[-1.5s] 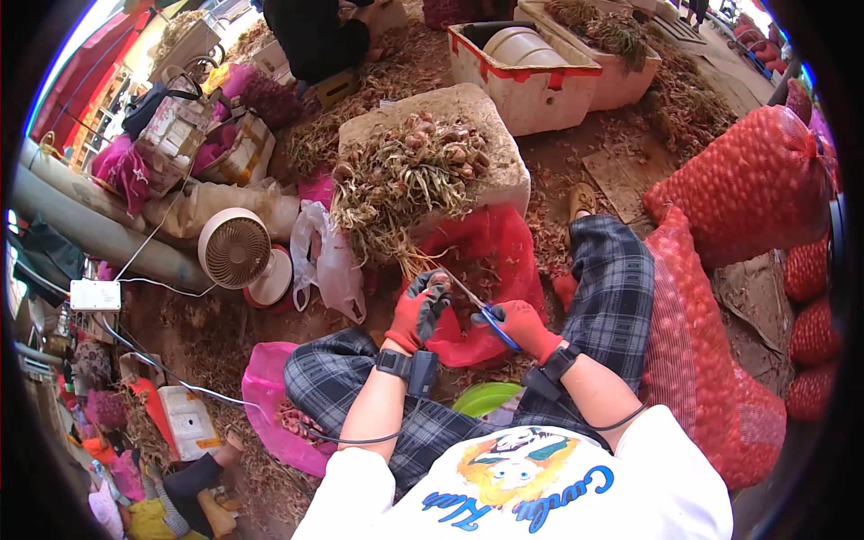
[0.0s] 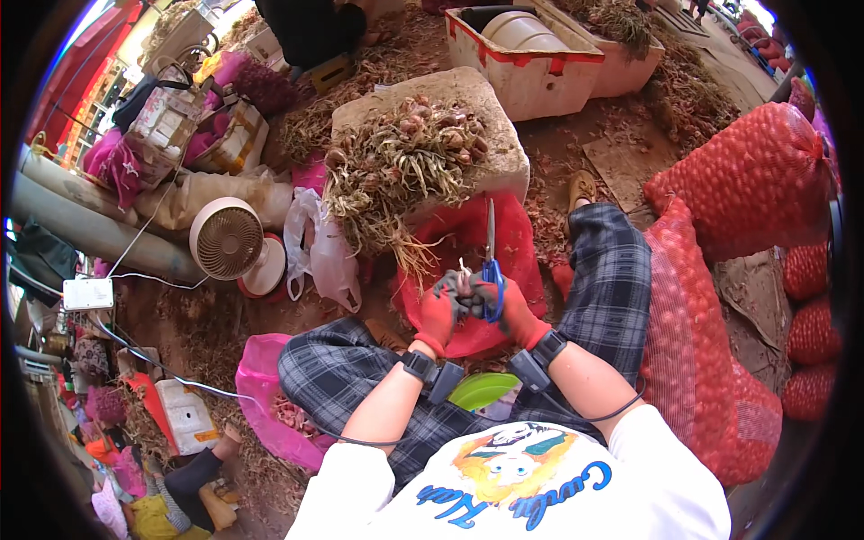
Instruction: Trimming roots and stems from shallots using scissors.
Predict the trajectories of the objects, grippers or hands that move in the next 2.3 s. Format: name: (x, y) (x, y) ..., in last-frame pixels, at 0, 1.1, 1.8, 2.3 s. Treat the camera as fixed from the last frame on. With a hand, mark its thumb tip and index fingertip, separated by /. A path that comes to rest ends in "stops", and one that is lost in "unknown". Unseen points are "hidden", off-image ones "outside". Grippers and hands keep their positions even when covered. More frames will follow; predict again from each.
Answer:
blue-handled scissors: (491, 256) (487, 254) (510, 246) (492, 254)
small shallot: (464, 282) (472, 277) (483, 265) (474, 286)
left hand: (449, 281)/(460, 275) (459, 280)/(468, 277) (471, 286)/(470, 278) (469, 286)/(475, 289)
right hand: (474, 286)/(469, 282) (477, 295)/(476, 289) (494, 268)/(483, 268) (483, 285)/(474, 287)

